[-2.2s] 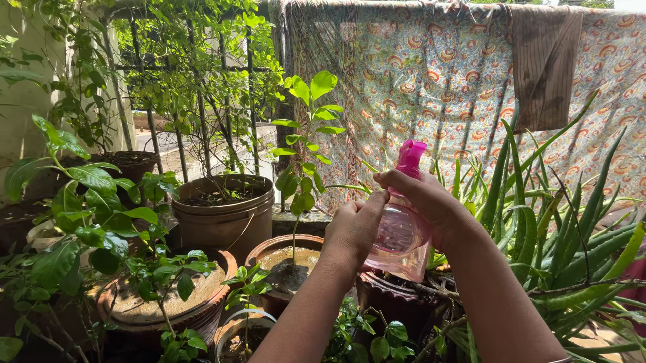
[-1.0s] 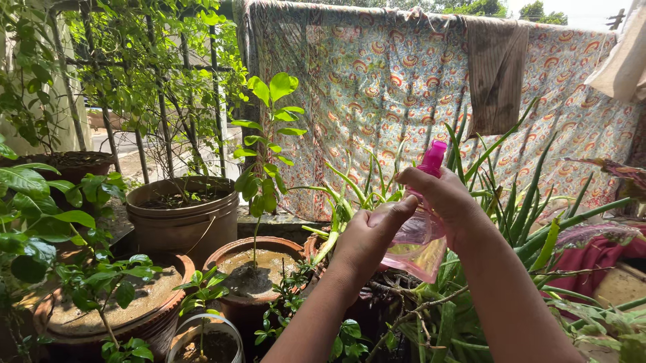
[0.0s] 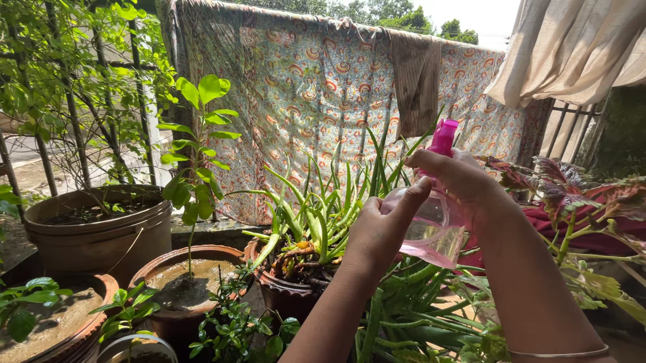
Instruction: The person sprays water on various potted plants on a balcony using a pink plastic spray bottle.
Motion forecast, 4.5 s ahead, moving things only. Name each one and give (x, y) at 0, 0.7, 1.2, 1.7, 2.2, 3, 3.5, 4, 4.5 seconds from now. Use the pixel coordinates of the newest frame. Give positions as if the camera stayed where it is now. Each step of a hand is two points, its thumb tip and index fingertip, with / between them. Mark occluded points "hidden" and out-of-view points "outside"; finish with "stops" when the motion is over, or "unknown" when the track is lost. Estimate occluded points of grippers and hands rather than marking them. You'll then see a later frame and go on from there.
pink plastic spray bottle: (434, 206) (467, 214) (443, 217) (412, 218) (376, 216) (301, 229) (282, 227) (257, 228) (230, 211)
left hand: (424, 189)/(397, 210) (462, 197)/(427, 215) (440, 200)/(409, 222) (405, 205)/(378, 225) (365, 204)/(343, 223) (279, 217)/(280, 236) (255, 217)/(251, 236) (228, 212)/(225, 236) (190, 197)/(205, 225)
right hand: (413, 158)/(416, 161) (446, 167)/(447, 171) (423, 172)/(426, 174) (394, 177)/(396, 180) (356, 177)/(359, 180) (277, 192)/(290, 192) (260, 191)/(271, 191) (238, 190)/(253, 188) (203, 176)/(224, 173)

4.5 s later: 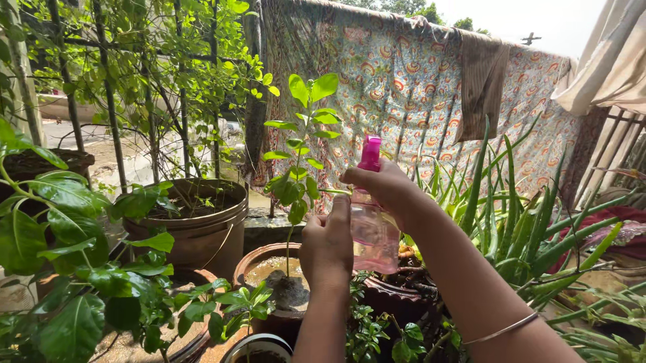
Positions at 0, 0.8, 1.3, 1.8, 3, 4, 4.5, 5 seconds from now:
pink plastic spray bottle: (371, 214) (442, 214) (417, 220) (391, 231) (381, 235) (426, 228) (400, 237) (393, 247)
left hand: (344, 198)/(340, 226) (432, 200)/(409, 218) (407, 203)/(389, 224) (379, 214)/(364, 238) (366, 219)/(351, 246) (409, 210)/(394, 236) (386, 221)/(374, 247) (382, 228)/(368, 256)
right hand: (345, 177)/(356, 174) (432, 171)/(436, 170) (406, 183)/(416, 182) (377, 195)/(387, 193) (366, 201)/(367, 203) (411, 195)/(410, 196) (384, 204)/(387, 204) (376, 212)/(377, 217)

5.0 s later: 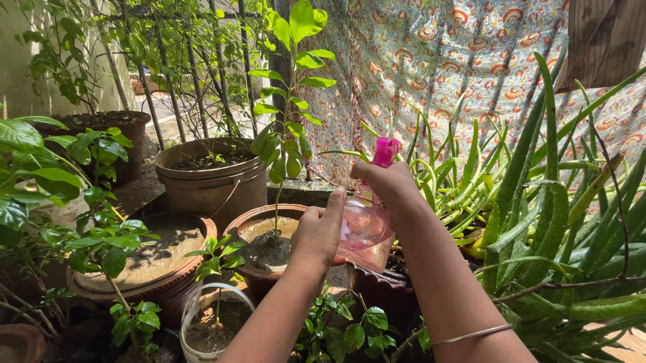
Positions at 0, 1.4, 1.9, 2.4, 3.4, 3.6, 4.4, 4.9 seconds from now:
pink plastic spray bottle: (369, 214) (260, 218) (230, 224) (243, 226) (302, 213) (300, 214) (261, 221) (219, 235)
left hand: (342, 188)/(339, 220) (231, 194)/(267, 225) (206, 202)/(217, 230) (214, 207)/(235, 227) (273, 194)/(289, 219) (265, 193)/(290, 210) (230, 201)/(254, 205) (179, 218)/(214, 227)
right hand: (354, 171)/(363, 177) (239, 169)/(249, 169) (202, 175)/(217, 171) (214, 179)/(222, 164) (278, 170)/(287, 162) (278, 172)/(288, 162) (237, 181)/(247, 169) (188, 192)/(201, 185)

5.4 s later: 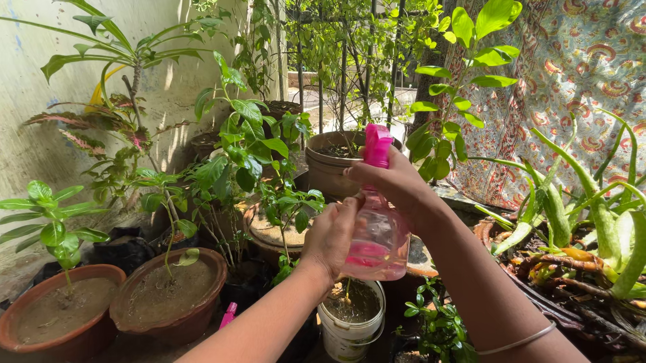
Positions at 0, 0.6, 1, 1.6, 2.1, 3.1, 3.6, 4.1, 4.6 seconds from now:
pink plastic spray bottle: (374, 216) (333, 211) (309, 209) (314, 212) (329, 212) (257, 206) (248, 207) (245, 200) (245, 165)
left hand: (352, 196)/(362, 215) (309, 182)/(318, 207) (284, 181)/(297, 205) (289, 185)/(304, 213) (309, 183)/(320, 211) (238, 184)/(249, 206) (230, 186)/(243, 205) (225, 175)/(242, 195) (209, 137)/(234, 163)
right hand: (351, 170)/(358, 160) (303, 169)/(302, 149) (282, 169)/(286, 156) (281, 175)/(286, 164) (298, 175)/(304, 163) (226, 168)/(240, 148) (219, 170)/(233, 151) (218, 159)/(236, 139) (220, 129)/(232, 114)

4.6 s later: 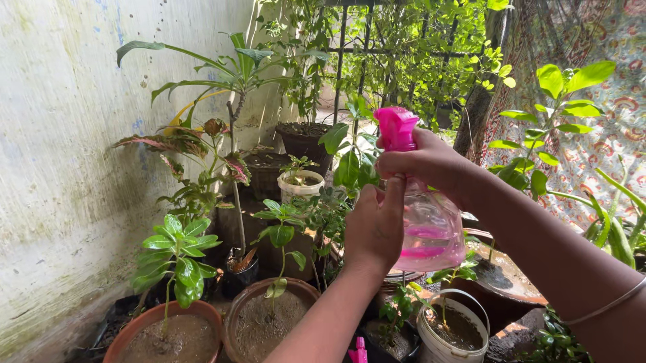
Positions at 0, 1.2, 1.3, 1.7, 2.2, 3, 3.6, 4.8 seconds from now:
pink plastic spray bottle: (416, 204) (361, 215) (361, 218) (362, 232) (339, 248) (326, 258) (316, 274) (425, 163)
left hand: (400, 178)/(392, 200) (343, 185)/(344, 209) (346, 189)/(343, 215) (353, 205)/(343, 209) (328, 225)/(311, 234) (316, 235)/(301, 258) (303, 247)/(287, 270) (412, 133)/(409, 157)
right hand: (383, 167)/(381, 151) (338, 173)/(340, 163) (337, 178)/(334, 164) (342, 192)/(343, 177) (318, 209)/(317, 192) (306, 218)/(302, 198) (288, 236)/(286, 229) (406, 112)/(402, 115)

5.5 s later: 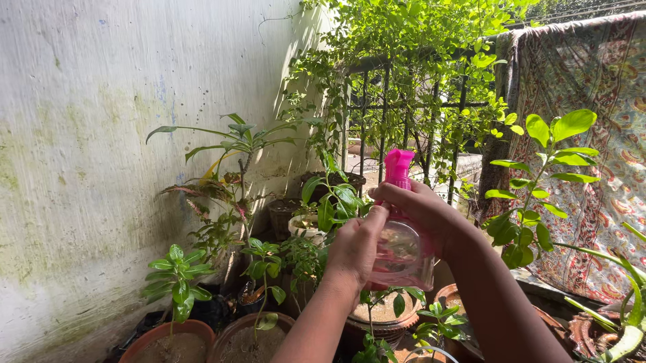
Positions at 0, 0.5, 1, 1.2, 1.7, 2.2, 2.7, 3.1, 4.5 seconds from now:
pink plastic spray bottle: (398, 230) (342, 230) (340, 232) (346, 232) (339, 208) (297, 192) (295, 194) (295, 203) (213, 200)
left hand: (382, 208)/(382, 230) (320, 208)/(337, 214) (324, 200)/(339, 220) (331, 202)/(347, 223) (322, 178)/(322, 203) (280, 169)/(277, 189) (277, 177)/(275, 194) (276, 186)/(273, 203) (194, 178)/(191, 196)
right hand: (377, 193)/(379, 200) (324, 190)/(333, 194) (327, 190)/(333, 195) (336, 191)/(341, 195) (322, 171)/(325, 177) (288, 159)/(297, 163) (285, 166)/(293, 171) (283, 178)/(292, 183) (200, 170)/(207, 177)

